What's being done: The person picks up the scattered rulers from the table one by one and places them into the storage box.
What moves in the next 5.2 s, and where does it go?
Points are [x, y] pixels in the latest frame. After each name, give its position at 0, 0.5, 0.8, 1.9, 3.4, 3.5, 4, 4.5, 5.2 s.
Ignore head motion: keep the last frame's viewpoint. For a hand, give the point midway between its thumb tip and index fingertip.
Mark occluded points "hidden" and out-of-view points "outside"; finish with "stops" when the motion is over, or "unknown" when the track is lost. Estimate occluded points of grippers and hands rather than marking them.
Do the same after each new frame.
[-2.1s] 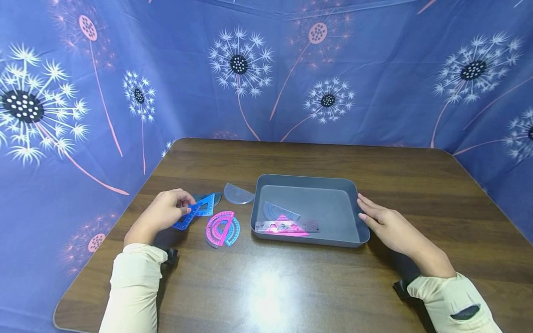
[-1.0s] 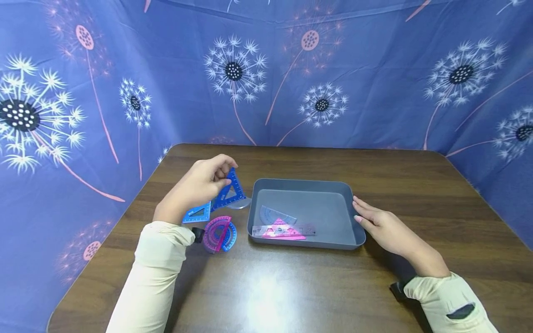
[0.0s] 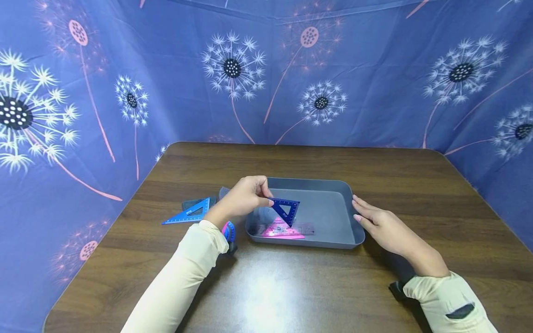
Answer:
dark blue 45-degree set square: [286, 209] [287, 220] [287, 223] stops
translucent pink straight ruler: [284, 229] [295, 236] [300, 236] stops
left hand: [274, 202] [282, 215] [282, 222] [282, 228] [242, 192] [235, 189] [207, 192] [207, 205] [206, 205]

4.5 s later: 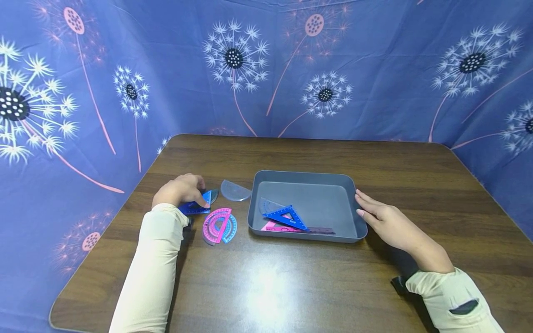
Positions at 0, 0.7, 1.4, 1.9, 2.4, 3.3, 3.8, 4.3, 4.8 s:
blue narrow set square: [197, 204] [196, 203] [196, 202] [196, 202] [196, 202] [194, 201] [199, 194] [212, 179] [229, 172]
left hand: [208, 197] [208, 198] [208, 194] [208, 194] [208, 194] [204, 187] [206, 178] [213, 165] [225, 159]

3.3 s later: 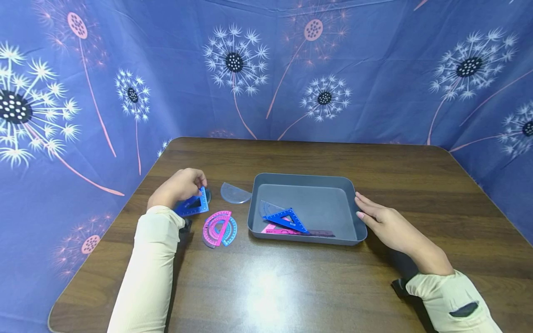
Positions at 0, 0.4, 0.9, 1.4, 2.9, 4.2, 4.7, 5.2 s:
blue narrow set square: [194, 203] [200, 196] [212, 181] [229, 174] [273, 199] [278, 213] stops
left hand: [204, 190] [206, 181] [213, 167] [225, 161] [268, 195] [271, 217] [271, 216] [265, 209]

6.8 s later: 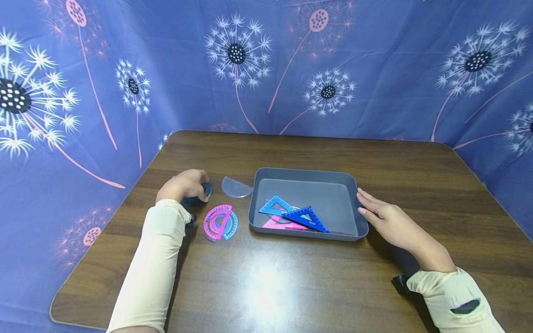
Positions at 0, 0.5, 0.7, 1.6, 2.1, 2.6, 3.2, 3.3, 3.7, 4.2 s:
translucent teal protractor: [201, 193] [201, 193] [201, 193] [201, 192] [201, 191] [196, 197] [195, 193] [197, 190] [220, 180] [241, 178]
left hand: [210, 191] [209, 191] [209, 191] [211, 190] [208, 189] [202, 186] [200, 177] [201, 175] [215, 168] [242, 165]

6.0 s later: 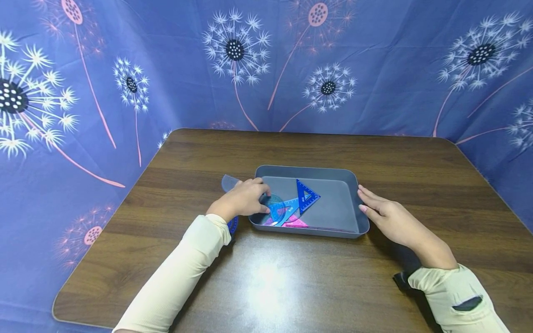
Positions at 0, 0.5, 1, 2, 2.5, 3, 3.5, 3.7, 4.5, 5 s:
clear protractor: [214, 227] [214, 227] [214, 227] [214, 227] [214, 227] [217, 223] [218, 223] [218, 223] [217, 216] [216, 213]
left hand: [275, 205] [277, 205] [272, 193] [235, 192] [229, 206] [230, 212] [229, 211] [229, 210] [230, 207] [231, 203]

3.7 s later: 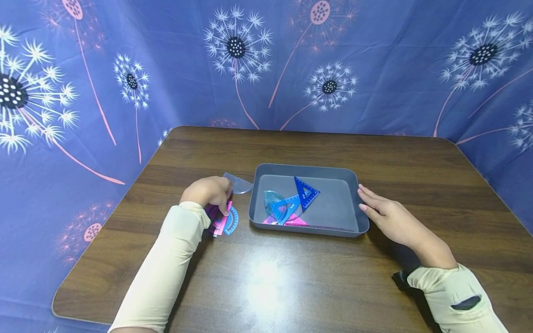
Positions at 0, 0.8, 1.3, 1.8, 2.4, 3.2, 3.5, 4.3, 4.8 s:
clear protractor: [218, 221] [217, 214] [216, 211] [214, 205] [210, 190] [243, 192] [267, 200] [288, 214] [292, 217]
pink protractor: [220, 219] [216, 214] [216, 211] stops
left hand: [229, 208] [230, 205] [231, 201] [230, 196] [224, 179] [254, 183] [262, 191] [280, 212] [284, 217]

